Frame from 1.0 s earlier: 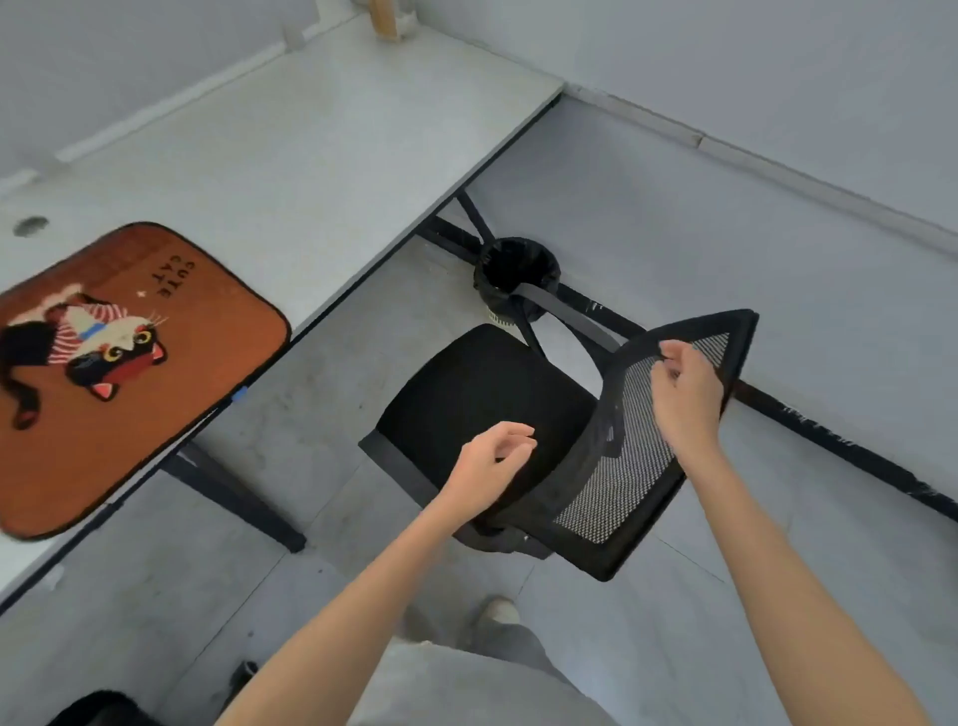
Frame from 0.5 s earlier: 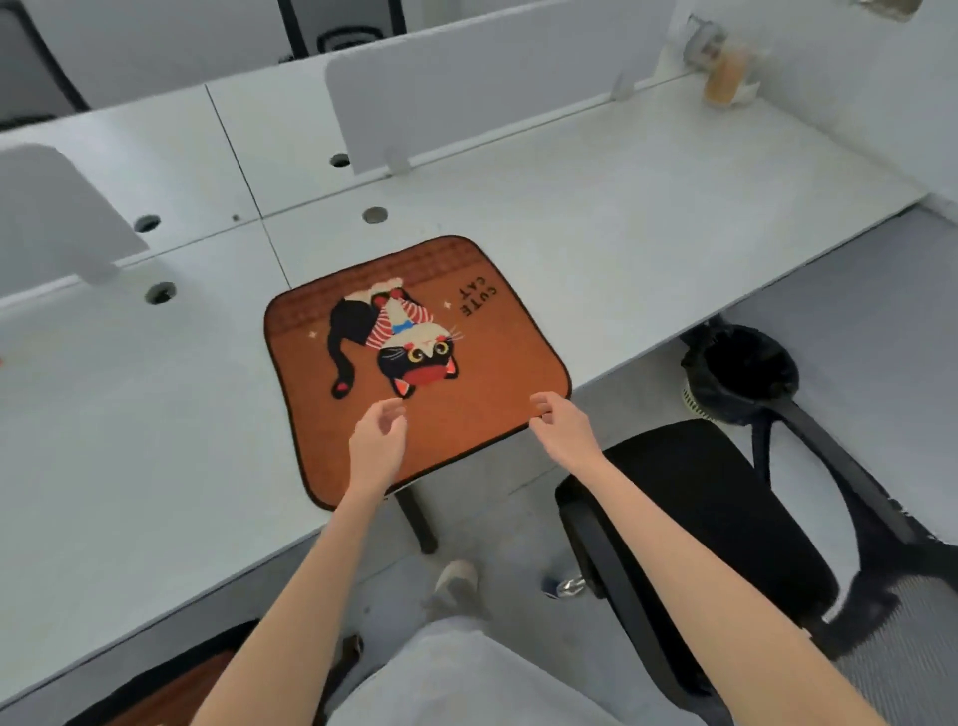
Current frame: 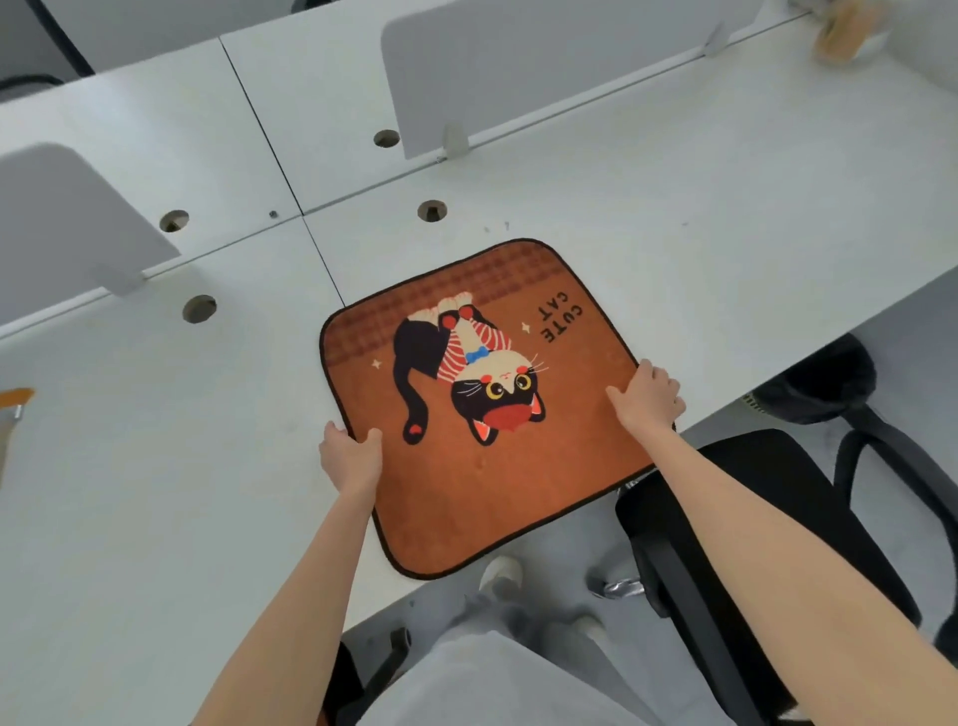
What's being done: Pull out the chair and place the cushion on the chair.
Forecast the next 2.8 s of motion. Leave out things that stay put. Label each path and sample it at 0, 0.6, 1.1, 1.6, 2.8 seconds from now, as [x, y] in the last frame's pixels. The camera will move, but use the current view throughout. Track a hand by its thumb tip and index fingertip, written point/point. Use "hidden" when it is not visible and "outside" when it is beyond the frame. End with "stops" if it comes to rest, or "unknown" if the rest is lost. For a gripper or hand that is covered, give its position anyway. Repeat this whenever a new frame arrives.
orange cat-print cushion: [486, 397] [712, 417] [913, 540] [808, 546] [772, 549]
left hand: [370, 429]/[330, 424] [614, 359]/[608, 368] [838, 523]/[840, 534] [727, 554]/[739, 556] [685, 536]/[672, 534]
right hand: [613, 385]/[643, 369] [884, 444]/[890, 420] outside [928, 550]/[923, 525] [751, 646]/[757, 601]

